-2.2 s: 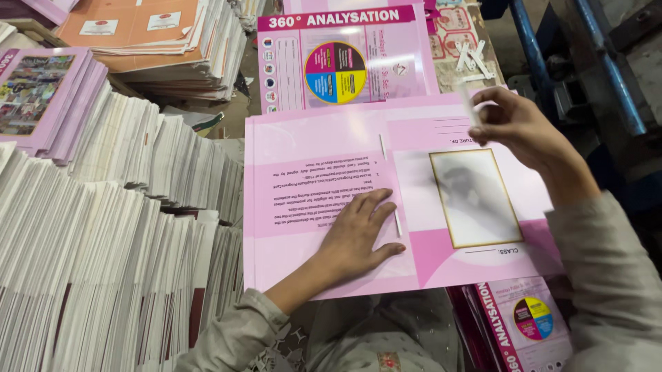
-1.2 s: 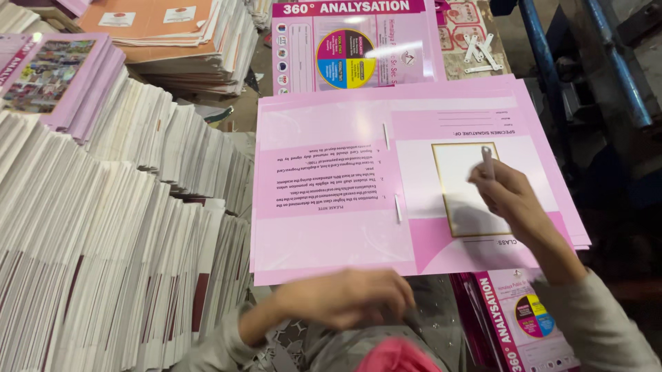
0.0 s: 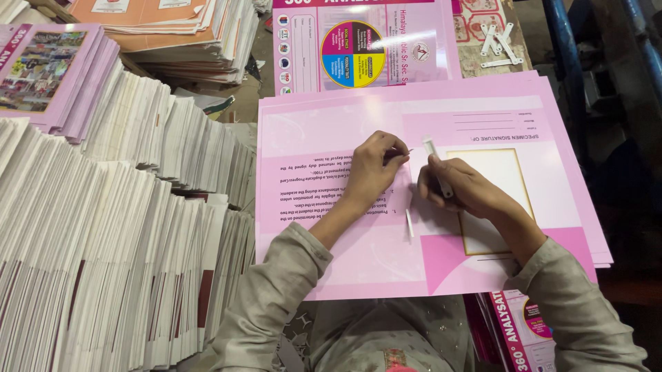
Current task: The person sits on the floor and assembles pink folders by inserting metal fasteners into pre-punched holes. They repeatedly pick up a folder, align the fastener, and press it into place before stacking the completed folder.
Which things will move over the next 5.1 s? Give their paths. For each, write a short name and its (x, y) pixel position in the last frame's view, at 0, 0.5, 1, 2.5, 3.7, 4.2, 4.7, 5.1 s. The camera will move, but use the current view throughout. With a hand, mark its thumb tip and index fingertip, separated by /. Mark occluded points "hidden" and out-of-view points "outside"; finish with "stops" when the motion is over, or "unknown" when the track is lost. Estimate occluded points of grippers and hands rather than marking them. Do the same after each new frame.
white metal fastener bar: (438, 168) (429, 173) (417, 175) (402, 185) stops
left hand: (405, 158)/(403, 153) (404, 158)/(402, 154) (405, 228)/(404, 192) (408, 216)/(397, 189) (401, 211)/(404, 192) (398, 201)/(403, 184) (396, 164)/(394, 138) (392, 163)/(390, 136)
right hand: (434, 155)/(426, 194) (421, 162)/(428, 203) (415, 174)/(408, 191) (407, 186)/(410, 175) (420, 221)/(412, 211) (414, 218)/(414, 208) (407, 214)/(413, 209) (420, 182)/(411, 166)

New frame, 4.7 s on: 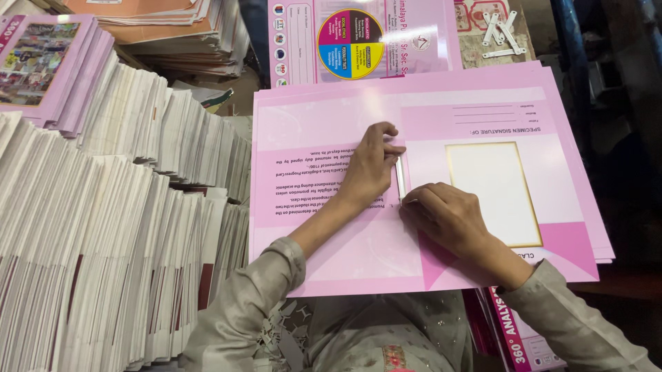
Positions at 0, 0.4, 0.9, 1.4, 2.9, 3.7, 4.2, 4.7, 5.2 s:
left hand: (394, 156)/(392, 130) (391, 155)/(388, 127) (392, 162)/(393, 130) (397, 200)/(396, 149) (388, 171)/(397, 150) (396, 187)/(409, 153) (398, 193)/(412, 148) (398, 186)/(412, 141) (409, 197)/(416, 145)
right hand: (405, 207)/(411, 202) (419, 175)/(409, 158) (409, 168)/(408, 153) (408, 194)/(404, 172) (405, 170)/(403, 159) (410, 207)/(408, 198) (408, 202)/(408, 197) (409, 198)/(410, 198) (412, 198)/(409, 192)

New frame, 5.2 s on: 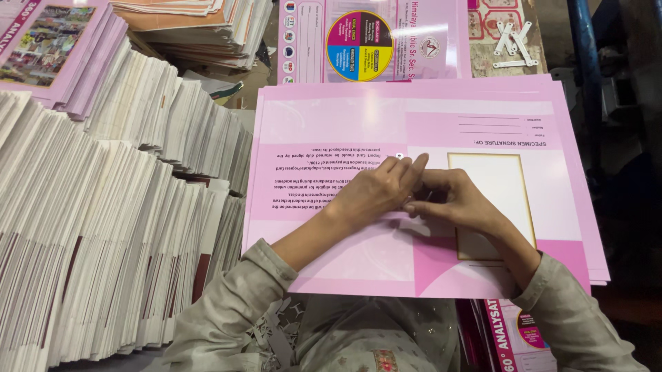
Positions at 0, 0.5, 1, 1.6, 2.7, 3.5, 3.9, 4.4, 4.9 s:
left hand: (409, 203)/(419, 152) (396, 178)/(415, 140) (397, 177)/(414, 140) (397, 174)/(415, 140) (395, 197)/(409, 181) (389, 188)/(391, 174) (385, 197)/(373, 150) (270, 204)/(248, 169) (266, 211)/(244, 180)
right hand: (411, 205)/(409, 198) (404, 201)/(414, 203) (403, 206)/(405, 185) (404, 208)/(403, 197) (405, 206)/(408, 175) (402, 210)/(403, 190) (485, 197)/(489, 172) (563, 222)/(578, 213) (540, 227)/(568, 202)

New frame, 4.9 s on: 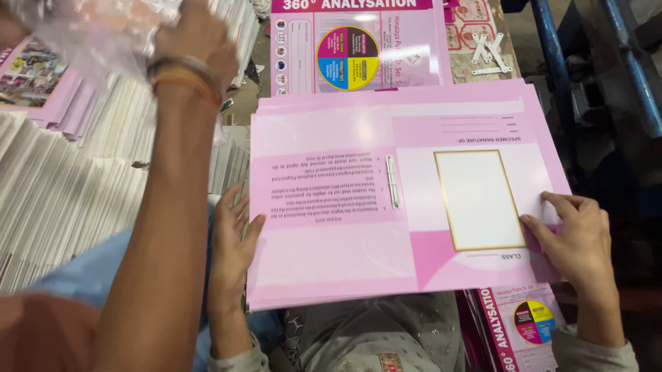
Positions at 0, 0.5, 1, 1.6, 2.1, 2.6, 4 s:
pink folder with photo collage cover: (405, 198) (393, 204) (394, 200) (517, 156) (468, 193) (462, 204) hidden
left hand: (263, 218)/(240, 188) (258, 267)/(272, 243) (194, 254)/(234, 202) (444, 266)/(464, 209) (431, 272)/(435, 227) (375, 199)/(375, 202) (375, 229)/(361, 183)
right hand: (526, 220)/(549, 196) (389, 322)/(394, 268) (385, 303)/(391, 259) (444, 277)/(441, 284) (467, 330)/(499, 307) (466, 330)/(461, 308) (423, 49)/(423, 52)

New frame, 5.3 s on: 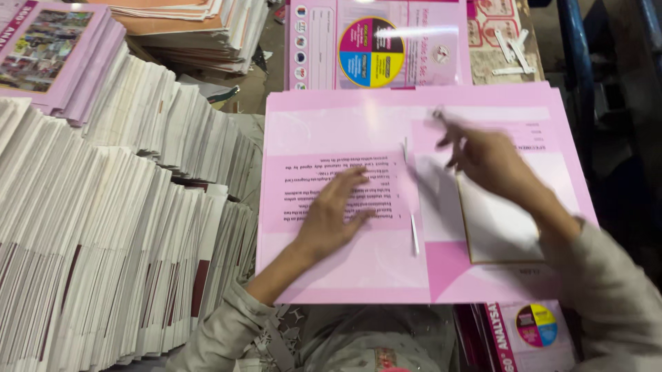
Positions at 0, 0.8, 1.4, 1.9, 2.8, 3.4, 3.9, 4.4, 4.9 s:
white metal fastener bar: (447, 124) (438, 193) (424, 184) (440, 163) (425, 175) (417, 178) (416, 191) stops
left hand: (375, 213)/(365, 181) (406, 157)/(405, 143) (407, 164)/(406, 158) (408, 164)/(407, 158) (411, 161)/(409, 157) (403, 167)/(402, 145) (406, 164)/(402, 151) (409, 154)/(403, 154) (407, 168)/(403, 161)
right hand: (458, 158)/(444, 134) (444, 198)/(438, 185) (433, 186)/(421, 190) (445, 184)/(440, 161) (433, 195)/(423, 171) (424, 199)/(416, 174) (423, 245)/(413, 223) (420, 253)/(407, 229) (420, 237)/(410, 218)

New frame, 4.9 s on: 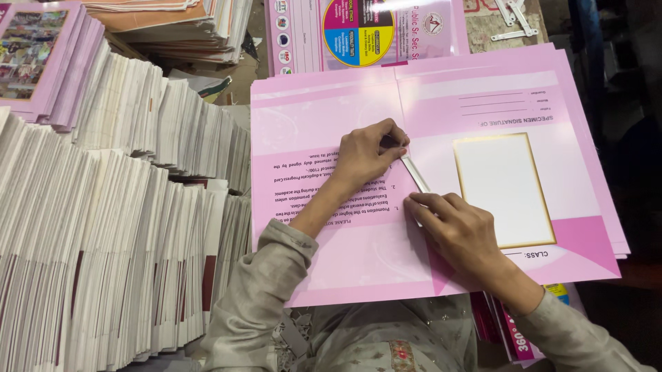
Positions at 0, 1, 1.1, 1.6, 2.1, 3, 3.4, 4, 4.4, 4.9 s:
left hand: (405, 149)/(401, 142) (415, 205)/(409, 196) (416, 200)/(410, 192) (413, 202)/(406, 191) (405, 193)/(397, 127) (402, 184)/(400, 141) (403, 190)/(396, 147) (398, 169)/(401, 140) (402, 171)/(402, 140) (405, 167)/(405, 146)
right hand: (422, 220)/(410, 201) (422, 171)/(421, 160) (422, 169)/(421, 156) (415, 177)/(416, 162) (418, 198)/(409, 145) (412, 151)/(406, 141) (414, 171)/(405, 157) (418, 174)/(406, 152) (426, 186)/(417, 171) (419, 207)/(416, 194)

